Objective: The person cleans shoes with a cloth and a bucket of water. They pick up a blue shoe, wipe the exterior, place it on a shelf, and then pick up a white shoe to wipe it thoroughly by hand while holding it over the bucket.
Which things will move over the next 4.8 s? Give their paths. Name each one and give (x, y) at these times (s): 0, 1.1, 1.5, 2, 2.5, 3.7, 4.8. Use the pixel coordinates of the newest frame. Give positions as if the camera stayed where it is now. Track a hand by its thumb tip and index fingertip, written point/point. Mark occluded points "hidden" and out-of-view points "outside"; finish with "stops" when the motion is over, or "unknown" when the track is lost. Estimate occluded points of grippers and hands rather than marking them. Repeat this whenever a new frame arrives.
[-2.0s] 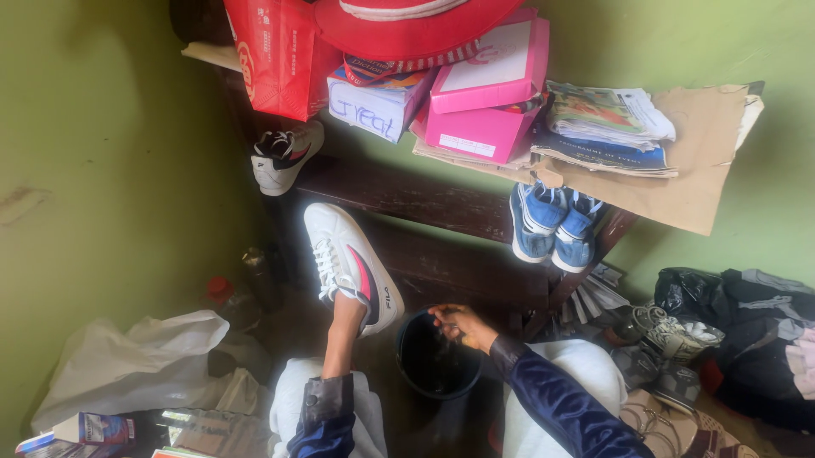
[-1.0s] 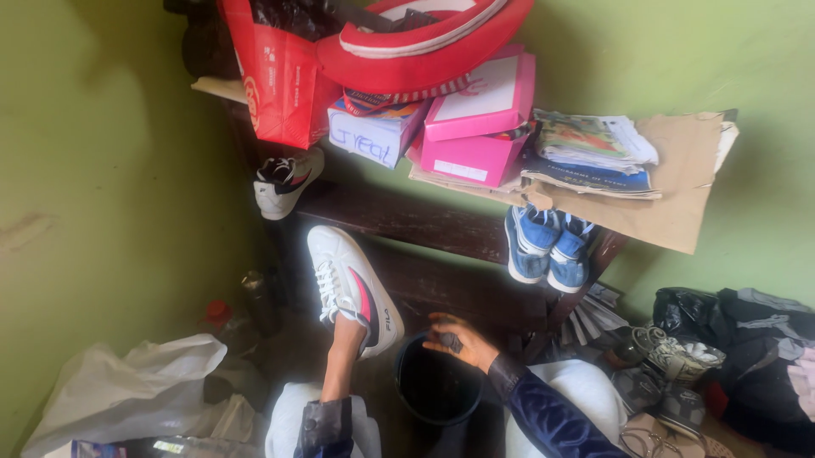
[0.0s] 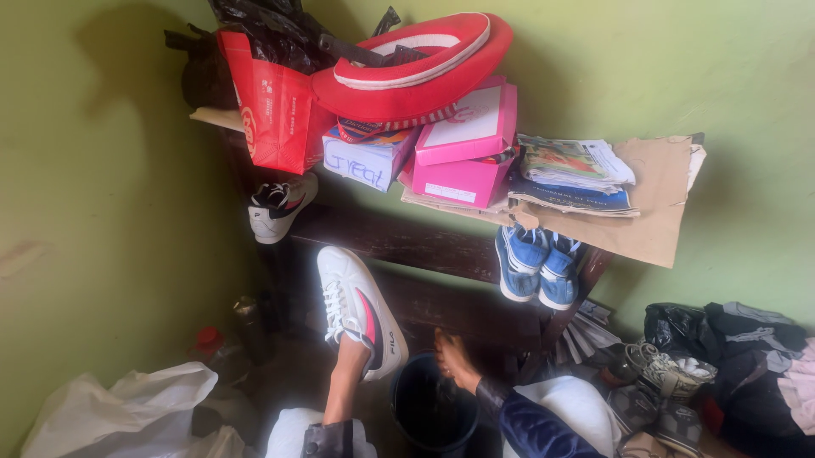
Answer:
white sneaker with red and navy stripe: (362, 312) (369, 309) (370, 304) (375, 303) (380, 294) (382, 295) (388, 299)
small grey cloth: (442, 355) (435, 357) (434, 349) (436, 292) (392, 346) stops
left hand: (367, 314)/(360, 297) (381, 322)/(369, 297) (383, 320)/(371, 295) (382, 319)/(376, 297) (394, 330)/(397, 314) (394, 339)/(398, 321) (402, 339)/(405, 325)
right hand: (438, 329)/(442, 350) (429, 335)/(431, 347) (427, 341)/(425, 336) (443, 303)/(434, 279) (406, 351)/(384, 334) (395, 354)/(390, 332) (399, 367)/(390, 343)

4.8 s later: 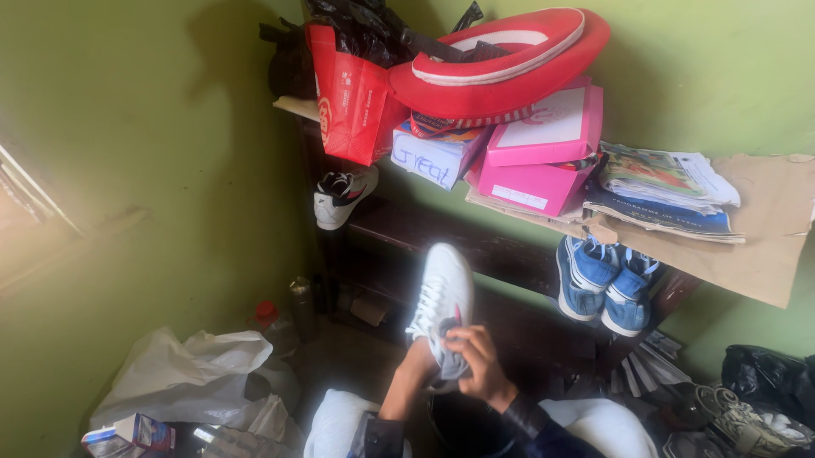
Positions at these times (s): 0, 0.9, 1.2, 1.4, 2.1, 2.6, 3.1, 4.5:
white sneaker with red and navy stripe: (443, 299) (431, 303) (414, 302) (432, 307) (408, 312) (419, 304) (410, 308) (418, 313)
small grey cloth: (450, 349) (459, 354) (446, 362) (464, 328) (429, 366) (450, 326) (435, 359) (456, 340)
left hand: (455, 342)/(458, 328) (443, 327)/(437, 301) (426, 312)/(414, 286) (446, 332)/(448, 307) (423, 329)/(425, 323) (446, 325)/(446, 312) (432, 321)/(430, 310) (435, 322)/(430, 299)
right hand: (453, 371)/(445, 344) (461, 358)/(455, 336) (446, 367)/(442, 346) (458, 326)/(457, 308) (433, 373)/(422, 356) (452, 331)/(443, 304) (437, 360)/(427, 341) (459, 341)/(449, 315)

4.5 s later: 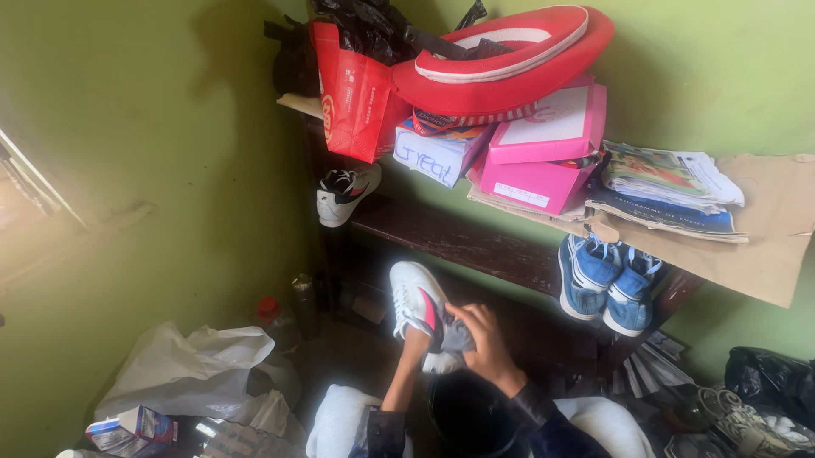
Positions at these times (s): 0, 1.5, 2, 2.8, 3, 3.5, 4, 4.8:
white sneaker with red and navy stripe: (419, 308) (460, 375) (438, 310) (421, 313) (419, 313) (423, 317) (435, 313) (422, 307)
small grey cloth: (456, 335) (498, 322) (499, 299) (453, 328) (456, 332) (456, 325) (439, 346) (443, 336)
left hand: (436, 317)/(432, 294) (465, 358)/(462, 340) (428, 303)/(436, 298) (426, 309)/(434, 307) (423, 312)/(430, 310) (421, 310)/(439, 309) (435, 318)/(451, 315) (436, 341)/(442, 330)
right hand: (459, 336)/(449, 310) (504, 322)/(502, 310) (502, 302)/(506, 288) (457, 324)/(452, 306) (458, 331)/(451, 312) (455, 323)/(450, 304) (431, 345)/(428, 329) (448, 335)/(442, 325)

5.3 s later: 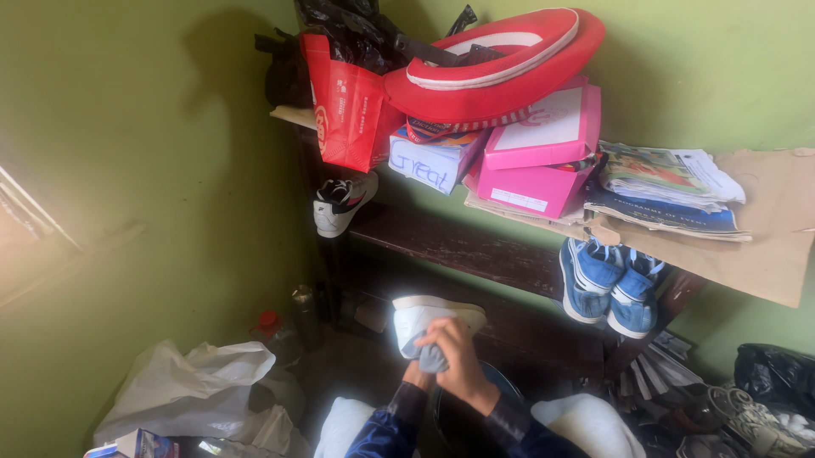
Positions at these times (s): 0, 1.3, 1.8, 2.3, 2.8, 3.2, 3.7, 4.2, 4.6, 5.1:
small grey cloth: (432, 355) (462, 322) (478, 307) (446, 338) (442, 351) (479, 311) (510, 305) (520, 305) (519, 302) (529, 304)
left hand: (440, 339)/(446, 328) (432, 340)/(436, 332) (435, 342)/(438, 335) (442, 343)/(445, 336) (441, 342)/(443, 335) (436, 353)/(437, 347) (420, 363)/(427, 354) (421, 357)/(429, 353) (421, 352)/(429, 348) (428, 325)/(436, 321)
right hand: (422, 355)/(420, 343) (463, 318)/(454, 300) (480, 303)/(471, 286) (449, 338)/(439, 322) (441, 349)/(439, 334) (481, 316)/(482, 300) (513, 305)/(512, 292) (515, 310)/(521, 289) (513, 307)/(519, 289) (528, 303)/(537, 285)

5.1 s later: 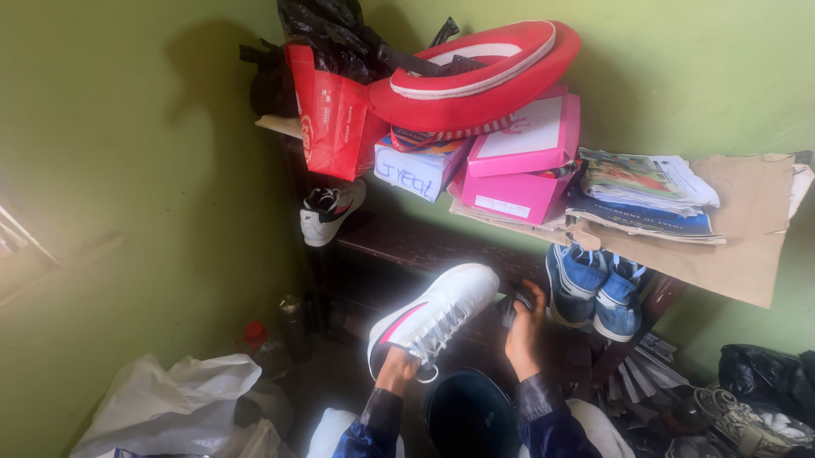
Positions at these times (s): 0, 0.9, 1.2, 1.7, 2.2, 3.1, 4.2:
white sneaker with red and navy stripe: (432, 319) (423, 327) (418, 338) (421, 333) (423, 328) (437, 324) (440, 327)
small grey cloth: (517, 300) (503, 288) (471, 311) (492, 300) (505, 294) (499, 308) (505, 306)
left hand: (419, 325)/(426, 321) (426, 355)/(436, 351) (432, 353)/(441, 350) (432, 352)/(441, 348) (429, 346)/(438, 342) (429, 328)/(438, 324) (437, 329)/(447, 328)
right hand: (516, 300)/(524, 282) (500, 296)/(499, 277) (474, 316)/(473, 298) (485, 306)/(488, 290) (497, 298)/(505, 281) (494, 313)/(499, 296) (497, 312)/(506, 295)

